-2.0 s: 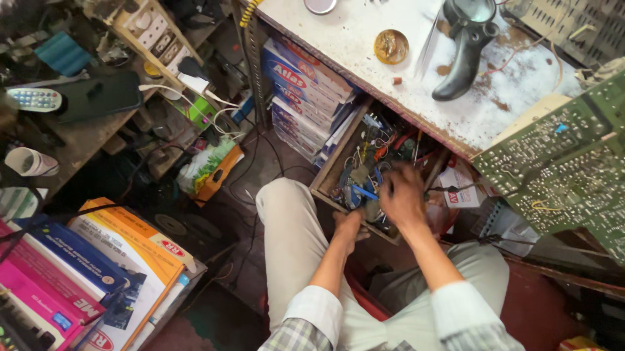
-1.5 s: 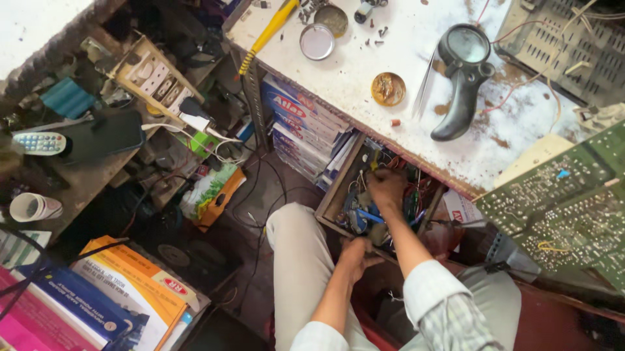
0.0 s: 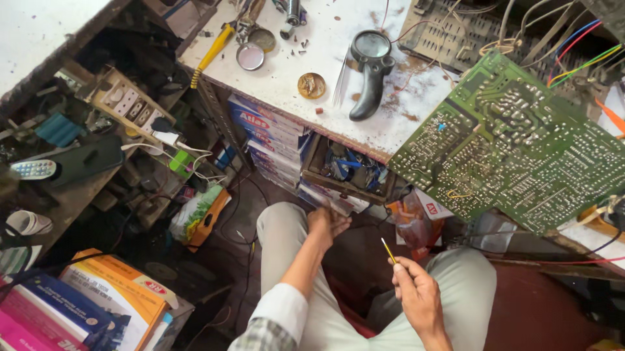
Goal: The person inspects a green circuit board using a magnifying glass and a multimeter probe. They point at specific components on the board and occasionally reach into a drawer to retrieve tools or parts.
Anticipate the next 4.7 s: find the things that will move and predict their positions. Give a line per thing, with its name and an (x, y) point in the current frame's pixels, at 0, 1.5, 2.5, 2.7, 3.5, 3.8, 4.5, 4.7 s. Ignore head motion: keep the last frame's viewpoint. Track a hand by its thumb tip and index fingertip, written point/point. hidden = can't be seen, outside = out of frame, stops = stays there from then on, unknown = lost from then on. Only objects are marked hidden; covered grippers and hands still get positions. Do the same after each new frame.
black magnifying glass: (372, 64) (372, 64) (384, 54) (373, 53) (511, 217) (516, 226) (513, 229) (510, 228)
yellow-handled screwdriver: (393, 258) (402, 265) (570, 302) (588, 303) (555, 234) (552, 239) (538, 239) (536, 241)
left hand: (325, 196)/(336, 209) (395, 244)/(397, 253) (395, 85)/(383, 70) (393, 86)/(376, 80) (503, 257)/(498, 234) (503, 263)/(499, 239) (496, 263)/(491, 237) (494, 263)/(492, 237)
right hand: (396, 267)/(390, 261) (407, 276)/(405, 262) (552, 271)/(534, 253) (548, 265)/(547, 252) (523, 213)/(534, 203) (519, 202)/(532, 186) (506, 211)/(516, 187) (503, 202)/(511, 188)

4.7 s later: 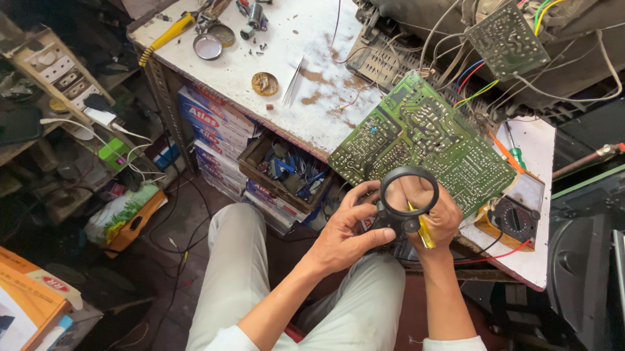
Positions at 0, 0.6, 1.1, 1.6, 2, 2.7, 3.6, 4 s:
right hand: (399, 191)/(406, 181) (398, 202)/(410, 197) (396, 201)/(408, 199) (394, 197)/(406, 197) (396, 200)/(407, 193) (394, 198)/(407, 202) (396, 199)/(412, 204) (395, 200)/(409, 198)

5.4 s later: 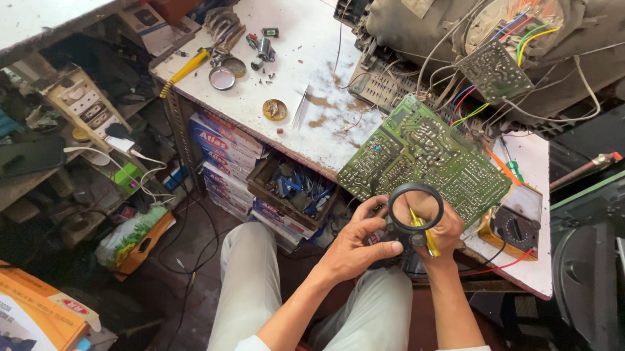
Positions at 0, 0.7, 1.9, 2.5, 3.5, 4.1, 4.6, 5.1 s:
yellow-handled screwdriver: (425, 231) (425, 232) (423, 232) (423, 231) (426, 228) (429, 227) (429, 228) (411, 232)
right hand: (406, 212)/(418, 207) (405, 210)/(418, 208) (409, 208)/(417, 210) (406, 209)/(416, 210) (405, 208)/(411, 195) (408, 205)/(415, 192) (407, 204)/(416, 194) (405, 210)/(411, 200)

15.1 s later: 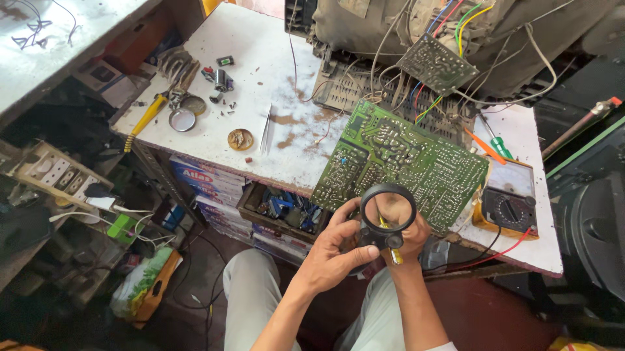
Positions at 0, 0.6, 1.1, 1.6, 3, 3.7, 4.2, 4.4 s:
black magnifying glass: (385, 228) (385, 226) (384, 226) (385, 227) (350, 230) (383, 226) stops
yellow-handled screwdriver: (391, 241) (392, 239) (391, 240) (395, 242) (482, 134) (450, 235) (428, 225) (431, 224)
orange-handled brush: (487, 148) (487, 148) (487, 148) (487, 148) hidden (400, 204) (402, 200) hidden
left hand: (375, 253)/(374, 238) (374, 251)/(374, 236) (373, 250)/(374, 234) (375, 251)/(375, 236) (352, 255)/(355, 220) (373, 253)/(379, 231) stops
right hand: (373, 211)/(384, 210) (374, 209)/(385, 211) (373, 208)/(386, 211) (377, 205)/(383, 199) (477, 142)/(492, 142) (418, 226)/(422, 215) (408, 224)/(410, 217) (411, 218)/(415, 215)

